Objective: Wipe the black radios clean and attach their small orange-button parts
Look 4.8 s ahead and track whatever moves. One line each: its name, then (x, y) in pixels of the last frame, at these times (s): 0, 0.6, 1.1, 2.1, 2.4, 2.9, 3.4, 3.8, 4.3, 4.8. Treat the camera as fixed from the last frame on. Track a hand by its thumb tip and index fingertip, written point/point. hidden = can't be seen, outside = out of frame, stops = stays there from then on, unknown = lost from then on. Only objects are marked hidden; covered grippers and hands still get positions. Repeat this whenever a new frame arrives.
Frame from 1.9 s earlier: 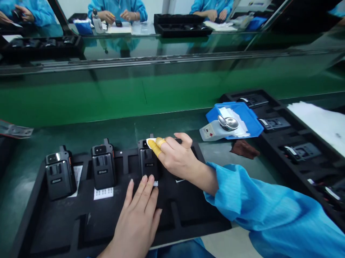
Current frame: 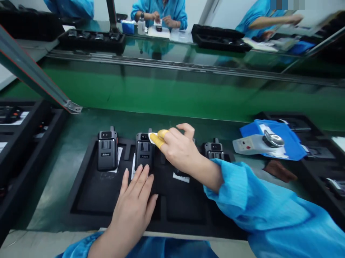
small white wipe: (151, 137) (139, 136) (142, 137) (145, 134) (145, 134) (156, 133) (155, 134) (148, 137) (145, 132) (158, 143)
right hand: (159, 140)/(156, 141) (149, 140)/(145, 141) (152, 139)/(149, 142) (152, 138)/(149, 141) (153, 137)/(151, 141) (163, 136)/(162, 141) (161, 137)/(157, 138) (155, 140)/(153, 142) (154, 133)/(151, 135) (169, 147)/(168, 152)

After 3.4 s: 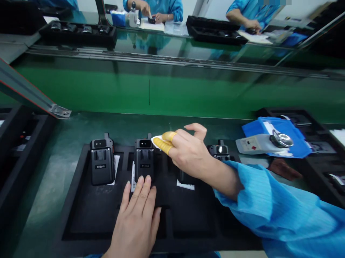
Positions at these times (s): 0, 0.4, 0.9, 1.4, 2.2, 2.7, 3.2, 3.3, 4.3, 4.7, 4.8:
small white wipe: (155, 140) (147, 144) (143, 139) (159, 151) (135, 146) (98, 141) (104, 140) (104, 140) (108, 136) (101, 141) (107, 140)
left hand: (155, 204)/(157, 188) (155, 204)/(157, 188) (154, 203)/(158, 187) (155, 208)/(156, 191) (125, 209)/(125, 191) (110, 201)/(111, 186) stops
right hand: (162, 145)/(157, 145) (155, 148)/(153, 149) (153, 141)/(150, 142) (172, 155)/(170, 160) (143, 149)/(144, 152) (101, 146)/(107, 147) (110, 142)/(114, 147) (109, 144)/(113, 149) (112, 140)/(117, 145) (108, 143)/(110, 147) (113, 141)/(117, 145)

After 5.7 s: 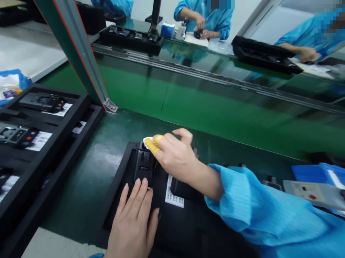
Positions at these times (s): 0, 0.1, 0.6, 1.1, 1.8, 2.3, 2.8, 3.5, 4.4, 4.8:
small white wipe: (147, 141) (140, 141) (163, 139) (162, 148) (247, 250) outside (245, 242) (140, 169) (234, 253) outside
black handheld radio: (144, 165) (144, 165) (144, 165) (144, 165) (144, 165) (143, 163) (146, 164) (147, 160) (153, 162) (144, 158)
left hand: (152, 206)/(153, 190) (151, 206)/(153, 190) (153, 206)/(153, 190) (152, 206)/(153, 191) (145, 200)/(137, 190) (148, 178)/(127, 156) (143, 181)/(135, 170) (138, 181)/(136, 176) (138, 165)/(148, 167) (125, 170)/(137, 163)
right hand: (155, 145)/(153, 148) (150, 146)/(148, 148) (167, 144)/(167, 150) (173, 151)/(169, 154) outside outside outside (148, 177)/(147, 177) outside outside

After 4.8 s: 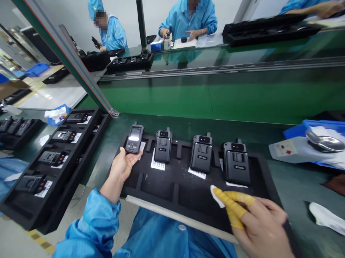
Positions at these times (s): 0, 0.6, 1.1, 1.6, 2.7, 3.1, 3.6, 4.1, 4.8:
small white wipe: (217, 196) (261, 205) (305, 214) stops
small white wipe: (328, 217) (328, 217) (328, 217) (328, 217) (328, 217) (328, 217) (328, 217) (328, 217) (327, 206)
black handheld radio: (163, 146) (163, 146) (165, 146) (167, 138) (164, 143) stops
black handheld radio: (202, 153) (202, 153) (202, 153) (202, 153) (202, 153) (202, 153) (199, 146) (202, 150) (202, 151)
black handheld radio: (236, 163) (236, 163) (237, 162) (247, 154) (248, 159) (251, 160) stops
left hand: (123, 147)/(132, 145) (148, 160)/(136, 156) (172, 161)/(157, 154) (160, 144)/(168, 144) (157, 162)/(152, 150) (157, 163)/(153, 154) (165, 172)/(157, 160) (193, 186)/(189, 174) (222, 210)/(223, 200)

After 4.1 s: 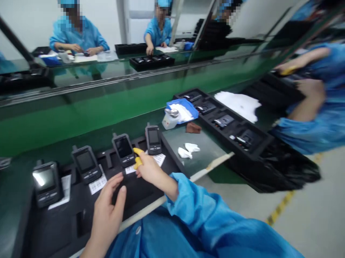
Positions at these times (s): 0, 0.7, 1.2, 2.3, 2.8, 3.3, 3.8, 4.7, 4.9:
small white wipe: (192, 148) (190, 143) (173, 107) (155, 143) (149, 145) (127, 144) (120, 155) (95, 154) (86, 153)
left hand: (122, 186)/(120, 177) (148, 187)/(147, 179) (158, 175)/(160, 168) (161, 174)/(160, 159) (162, 174)/(160, 160) (144, 182)/(142, 169) (141, 183)/(135, 170) (115, 194)/(111, 181) (103, 196)/(98, 183)
right hand: (135, 164)/(131, 150) (191, 144)/(188, 144) (179, 111)/(174, 111) (162, 140)/(154, 142) (155, 144)/(150, 145) (136, 142)/(132, 145) (126, 154)/(122, 155) (101, 152)/(96, 157) (89, 156)/(88, 158)

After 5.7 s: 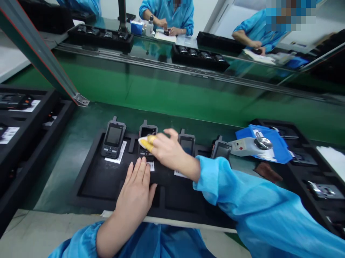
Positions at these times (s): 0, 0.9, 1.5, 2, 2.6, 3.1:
small white wipe: (142, 141) (123, 130) (107, 132) (104, 144) (112, 152) (108, 153)
left hand: (152, 180)/(149, 164) (120, 174)/(113, 158) (115, 173)/(114, 164) (115, 172)/(114, 164) (114, 173)/(114, 164) (107, 173)/(111, 167)
right hand: (151, 145)/(145, 144) (131, 132)/(126, 132) (110, 139)/(112, 140) (109, 143)/(110, 144) (116, 159)/(119, 160) (112, 160)/(113, 160)

